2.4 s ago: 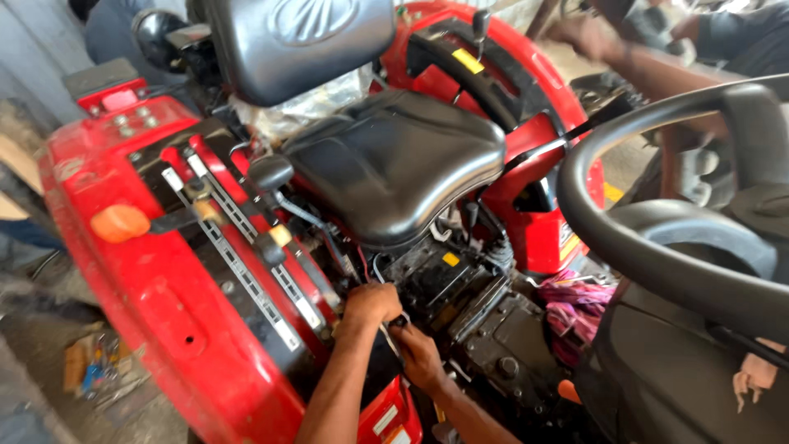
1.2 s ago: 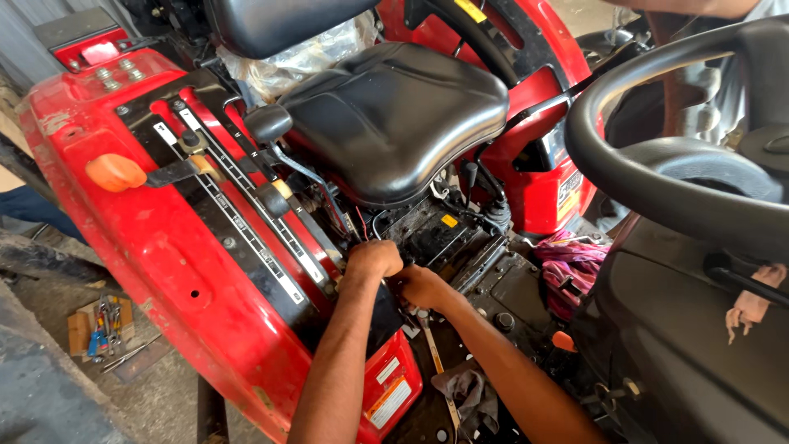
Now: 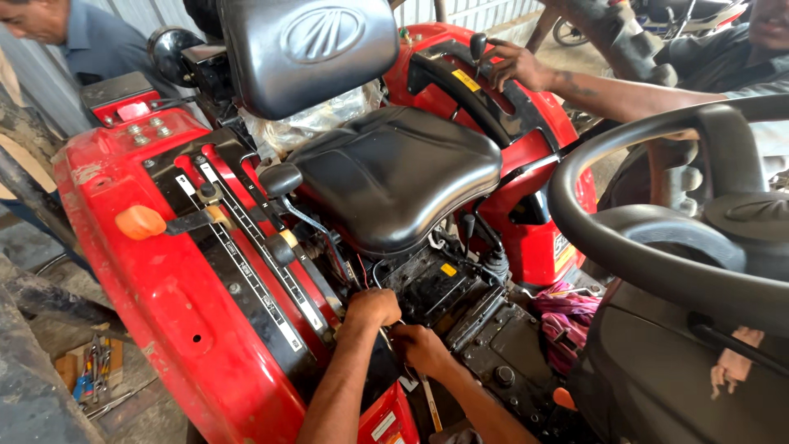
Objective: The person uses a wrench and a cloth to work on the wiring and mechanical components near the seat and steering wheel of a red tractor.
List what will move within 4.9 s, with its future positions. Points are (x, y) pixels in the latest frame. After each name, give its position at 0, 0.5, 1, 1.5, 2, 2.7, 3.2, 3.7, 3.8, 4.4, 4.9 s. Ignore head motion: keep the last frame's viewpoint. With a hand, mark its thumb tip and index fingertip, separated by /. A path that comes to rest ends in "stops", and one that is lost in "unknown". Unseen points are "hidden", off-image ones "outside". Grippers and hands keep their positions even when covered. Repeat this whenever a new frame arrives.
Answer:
small silver ring wrench: (397, 335) (397, 354) (397, 345) hidden hidden (396, 348) (394, 348) (393, 348) (395, 351) hidden hidden
left hand: (386, 310)/(387, 306) (387, 317)/(385, 312) (384, 316)/(384, 313) (383, 316)/(382, 313) (385, 313)/(384, 308) (386, 327)/(385, 323) (387, 326)/(386, 320) (388, 321)/(387, 316) stops
right hand: (401, 342)/(391, 337) (399, 354)/(389, 344) (403, 346)/(393, 341) (397, 343)/(387, 336) (395, 338)/(386, 332) (401, 360)/(392, 350) (397, 355)/(386, 349) (397, 355)/(389, 347) (398, 353)/(390, 346) (399, 344)/(387, 342) (396, 346)/(386, 340)

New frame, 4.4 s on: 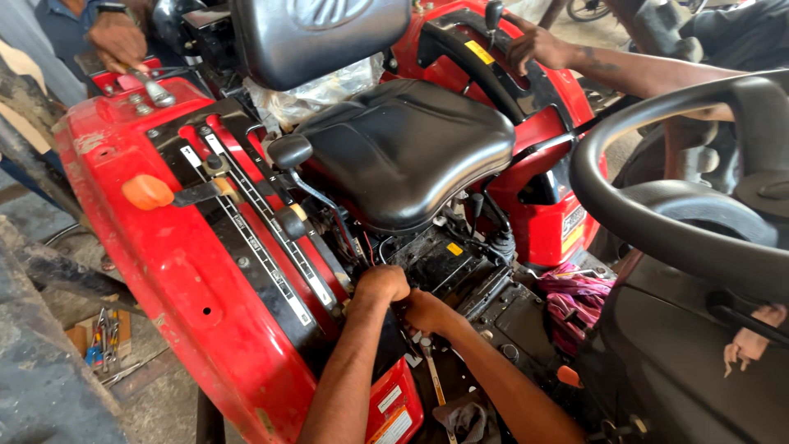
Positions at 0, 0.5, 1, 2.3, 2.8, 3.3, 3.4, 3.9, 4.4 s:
right hand: (408, 312)/(395, 311) (405, 314)/(395, 309) (403, 321)/(396, 314) (406, 323)/(399, 316) (406, 324)/(399, 316) (406, 321)/(399, 316) (405, 323)/(398, 317) (403, 321)/(395, 313) (419, 296)/(414, 292)

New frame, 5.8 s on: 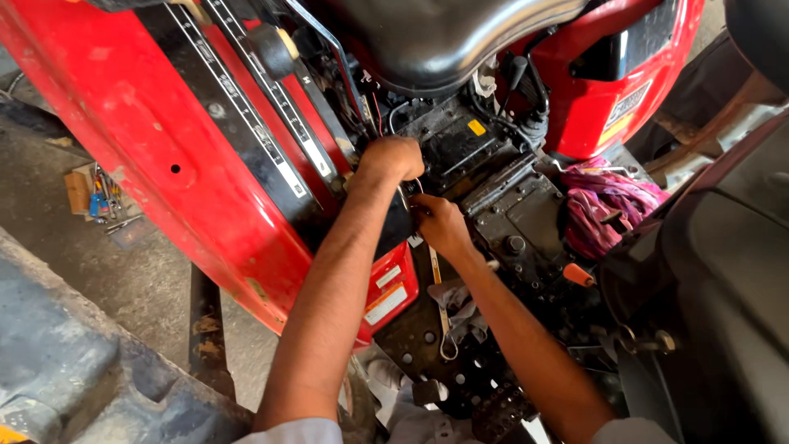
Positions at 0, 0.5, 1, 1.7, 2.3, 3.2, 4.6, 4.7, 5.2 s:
right hand: (419, 212)/(410, 203) (419, 207)/(407, 199) (416, 201)/(402, 195) (413, 201)/(401, 200) (416, 193)/(399, 191) (421, 203)/(412, 189) (408, 205)/(401, 191) (418, 204)/(409, 188) (415, 193)/(404, 189)

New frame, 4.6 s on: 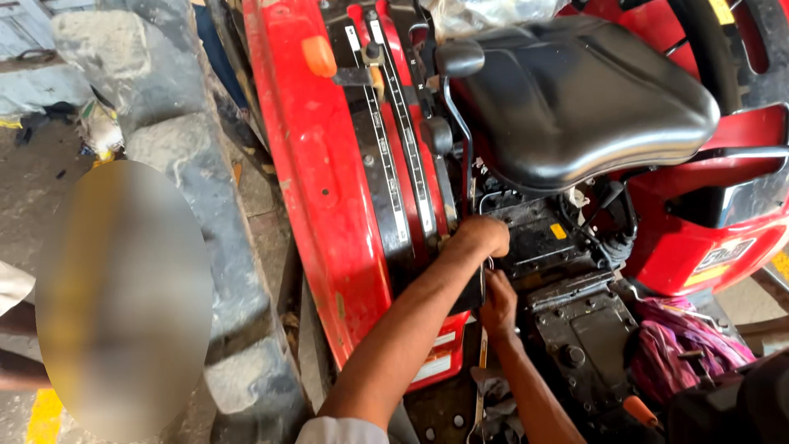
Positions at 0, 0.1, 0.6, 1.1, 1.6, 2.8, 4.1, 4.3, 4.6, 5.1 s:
small silver ring wrench: (488, 276) (498, 277) (495, 277) (493, 277) (494, 273) (498, 275) (503, 274) (503, 272) (503, 268) (500, 275)
left hand: (495, 248)/(494, 244) (495, 247)/(495, 244) (497, 248)/(496, 243) (497, 249)/(496, 244) (496, 248)/(495, 246) (499, 248)/(496, 245) (502, 247)/(498, 244) (501, 246)/(499, 244) (502, 246)/(499, 244) (502, 269)/(497, 260)
right hand: (488, 287)/(485, 273) (497, 289)/(493, 272) (496, 278)/(486, 272) (485, 287)/(483, 276) (495, 283)/(488, 274) (506, 283)/(497, 271) (504, 287)/(495, 277) (504, 280)/(491, 273) (502, 277)/(494, 270) (504, 284)/(502, 270)

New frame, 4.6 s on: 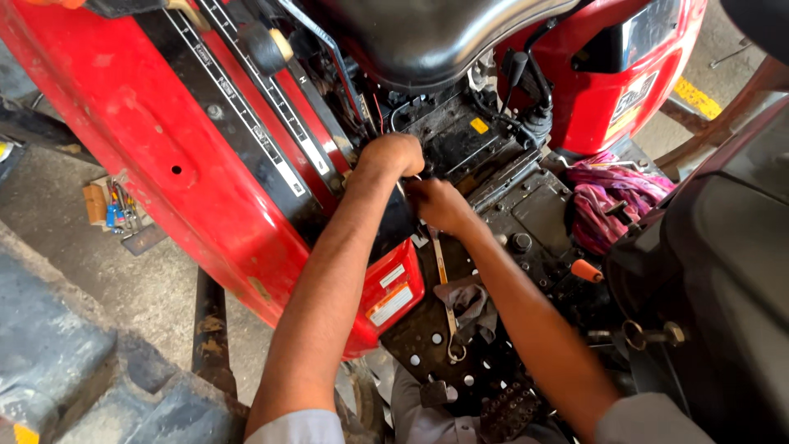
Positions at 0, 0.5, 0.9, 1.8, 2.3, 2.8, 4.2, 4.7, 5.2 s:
small silver ring wrench: (413, 187) (412, 196) (413, 195) (417, 203) (419, 194) (417, 203) (424, 206) (428, 213) (411, 208)
left hand: (407, 165)/(406, 164) (408, 189)/(405, 182) (405, 187)/(403, 181) (406, 186)/(405, 184) (407, 182)/(406, 183) (406, 181)/(406, 186) (407, 185)/(409, 184) (405, 185)/(407, 188) (407, 187)/(409, 193)
right hand: (414, 198)/(405, 192) (418, 204)/(413, 190) (421, 209)/(422, 208) (423, 217)/(429, 217) (423, 209)/(427, 210) (423, 213)/(425, 212) (435, 223)/(439, 219) (439, 228)/(441, 224) (426, 233)/(425, 230)

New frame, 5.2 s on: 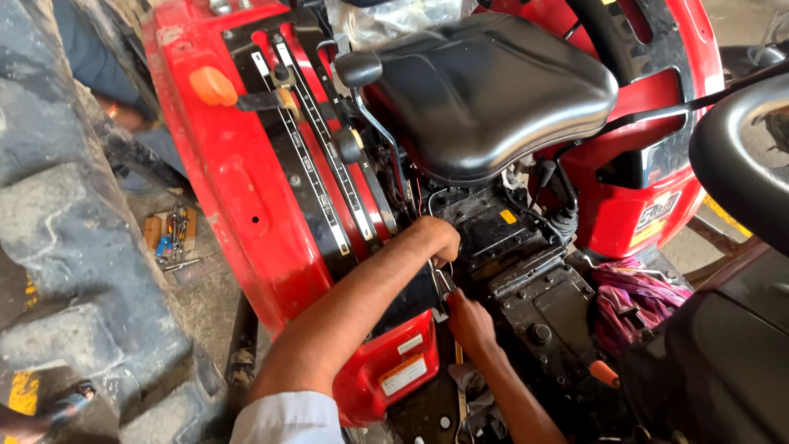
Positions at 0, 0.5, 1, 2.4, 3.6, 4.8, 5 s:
small silver ring wrench: (445, 282) (466, 282) (458, 298) (462, 285) (459, 288) (486, 285) (479, 279)
right hand: (457, 308)/(456, 305) (477, 292)/(478, 292) (466, 320)/(470, 321) (473, 309)/(476, 310) (471, 308)/(469, 308) (482, 297)/(477, 299) (478, 294)/(471, 296)

